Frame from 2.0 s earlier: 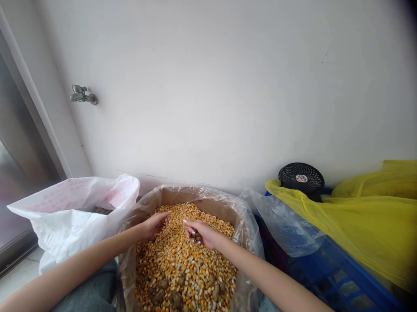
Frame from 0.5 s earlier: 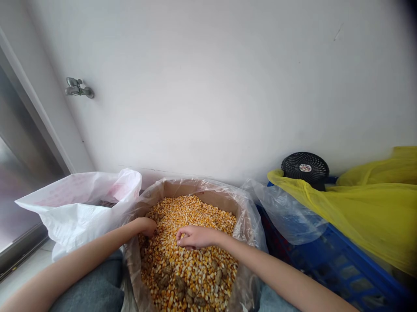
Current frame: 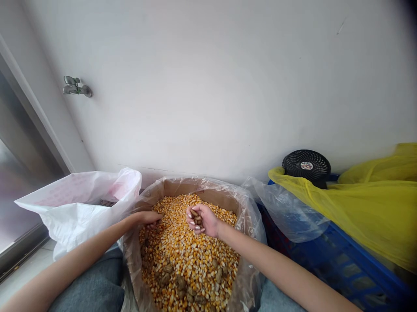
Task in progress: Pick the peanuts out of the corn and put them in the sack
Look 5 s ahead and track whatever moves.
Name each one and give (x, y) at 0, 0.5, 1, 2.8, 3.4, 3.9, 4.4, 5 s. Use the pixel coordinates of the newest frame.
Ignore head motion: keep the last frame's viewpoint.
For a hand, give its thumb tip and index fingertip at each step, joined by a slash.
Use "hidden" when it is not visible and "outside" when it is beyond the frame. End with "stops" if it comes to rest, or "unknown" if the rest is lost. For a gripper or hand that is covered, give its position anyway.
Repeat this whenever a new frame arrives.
handful of peanuts in shells: (197, 219) (195, 240) hidden hidden hidden hidden hidden (207, 220)
left hand: (165, 214)/(159, 219) (161, 195)/(161, 202) (162, 230)/(155, 227) (159, 224)/(155, 224) (158, 226)/(157, 223) (157, 227)/(153, 228) (164, 216)/(159, 221) (161, 199)/(161, 204)
right hand: (192, 209)/(192, 216) (180, 238)/(177, 241) (177, 287)/(184, 272) (216, 257)/(220, 243) (211, 279)/(215, 266) (197, 275)/(200, 275) (207, 275)/(214, 267) (201, 210)/(206, 220)

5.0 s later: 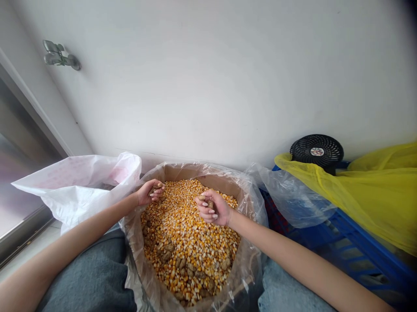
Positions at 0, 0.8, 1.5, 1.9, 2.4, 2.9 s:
handful of peanuts in shells: (208, 205) hidden hidden hidden hidden (191, 228)
left hand: (161, 183)/(161, 188) (172, 225)/(171, 230) (172, 255)/(165, 249) (172, 250)/(164, 250) (172, 242)/(171, 246) (135, 148)/(131, 157)
right hand: (203, 195)/(207, 204) (184, 243)/(184, 243) (182, 263)/(181, 261) (179, 261)/(179, 259) (176, 268)/(174, 254) (178, 220)/(178, 221)

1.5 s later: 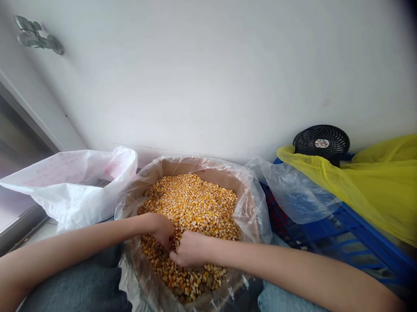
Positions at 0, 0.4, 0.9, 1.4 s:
left hand: (170, 252)/(163, 245) (170, 247)/(162, 247) (170, 239)/(169, 243) (127, 143)/(125, 152)
right hand: (181, 259)/(180, 257) (178, 258)/(178, 255) (174, 265)/(172, 251) (175, 218)/(175, 218)

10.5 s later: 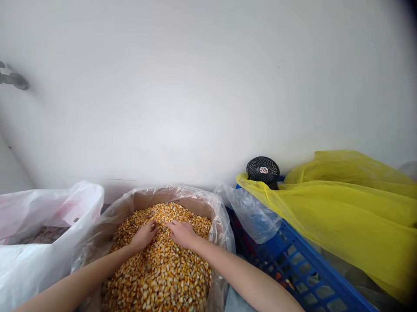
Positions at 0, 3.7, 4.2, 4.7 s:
right hand: (172, 233)/(166, 228) (178, 245)/(185, 240) (179, 247)/(183, 243) (181, 237)/(185, 245)

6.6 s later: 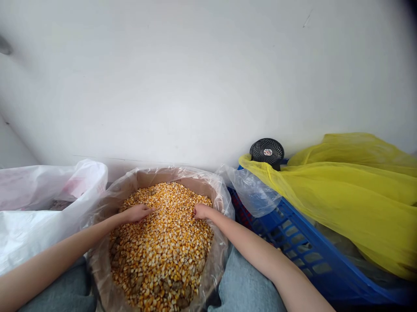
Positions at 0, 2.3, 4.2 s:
left hand: (155, 209)/(145, 218) (152, 181)/(149, 187) unknown
right hand: (193, 218)/(195, 217) (155, 181)/(157, 187) (156, 193)/(153, 195)

